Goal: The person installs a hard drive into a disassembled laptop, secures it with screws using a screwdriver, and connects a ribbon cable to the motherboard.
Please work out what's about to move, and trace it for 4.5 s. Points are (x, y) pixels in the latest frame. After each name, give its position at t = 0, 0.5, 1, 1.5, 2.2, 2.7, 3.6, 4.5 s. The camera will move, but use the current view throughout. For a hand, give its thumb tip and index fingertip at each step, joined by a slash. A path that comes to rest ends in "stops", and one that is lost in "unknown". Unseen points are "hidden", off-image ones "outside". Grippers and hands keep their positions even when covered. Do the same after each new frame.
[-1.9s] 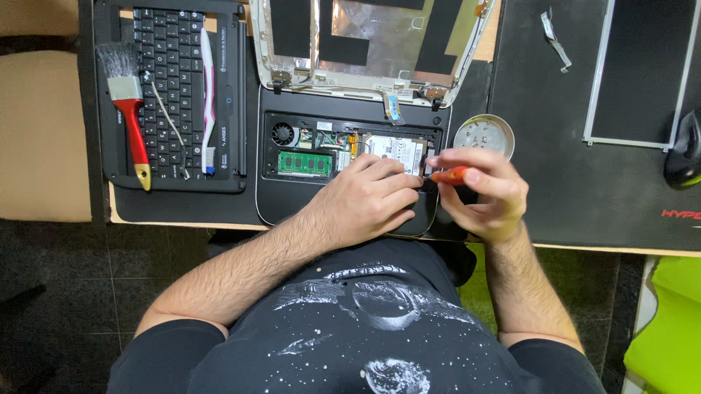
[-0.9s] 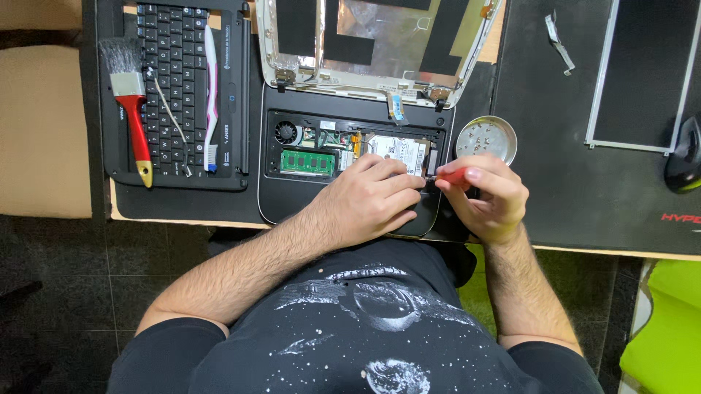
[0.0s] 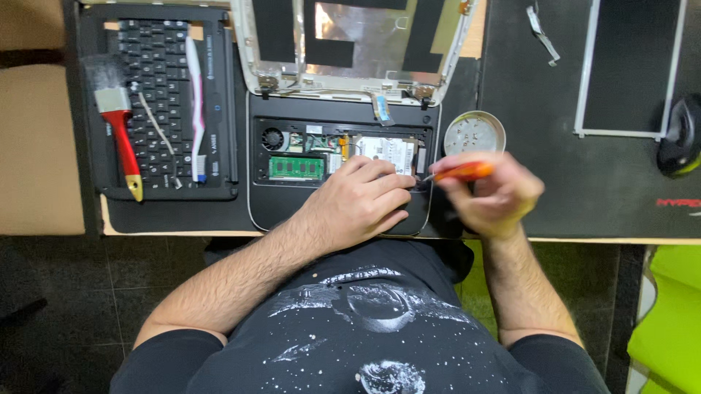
orange-red screwdriver: (460, 172) (538, 142) (524, 145) (532, 146) (526, 139) (442, 142) (413, 127) (413, 130)
left hand: (409, 210)/(405, 197) (405, 214)/(416, 193) (405, 215)/(412, 196) (405, 216)/(410, 197) (404, 215)/(408, 196) (390, 181)/(378, 155) (379, 172)/(370, 155) (379, 171)/(365, 155)
right hand: (426, 173)/(444, 164) (525, 142)/(582, 134) (509, 147)/(555, 141) (520, 146)/(573, 142) (515, 140)/(566, 133) (428, 155)/(481, 123) (404, 140)/(444, 102) (405, 141)/(445, 104)

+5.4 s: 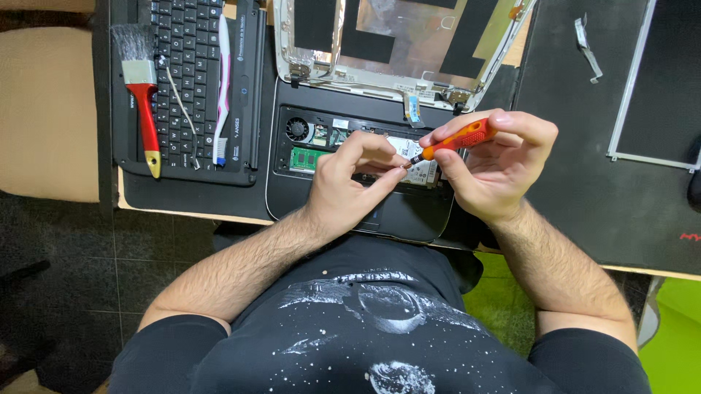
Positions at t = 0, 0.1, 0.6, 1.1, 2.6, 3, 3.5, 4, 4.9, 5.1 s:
orange-red screwdriver: (451, 141) (452, 141) (453, 140) (403, 107) (388, 116) (383, 119) (383, 116) (391, 111) (383, 115) (381, 112)
left hand: (404, 172)/(391, 155) (403, 172)/(391, 155) (402, 174)/(389, 141) (378, 181)/(372, 165) (385, 186)/(369, 166) (382, 183)/(369, 169) stops
right hand: (440, 149)/(496, 123) (440, 151)/(496, 126) (437, 150)/(496, 124) (393, 117)/(425, 89) (381, 119)/(400, 101) (377, 122)/(387, 107) (375, 121)/(387, 104) (382, 114)/(400, 93) (373, 120)/(390, 105) (373, 117)/(387, 97)

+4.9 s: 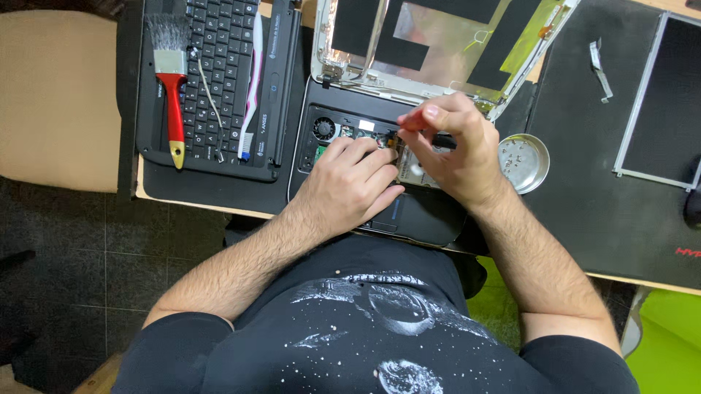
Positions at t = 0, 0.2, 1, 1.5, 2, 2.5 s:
orange-red screwdriver: (413, 121) (413, 118) (408, 124) (411, 123) (589, 144) (573, 167)
left hand: (402, 184)/(389, 174) (402, 184)/(390, 174) (402, 184)/(390, 173) (405, 184)/(392, 174) (404, 189)/(394, 183) (405, 204)/(398, 193)
right hand: (401, 126)/(423, 112) (402, 122)/(423, 105) (398, 128)/(410, 114) (399, 130)/(417, 111) (566, 144)/(639, 139) (554, 171)/(608, 170)

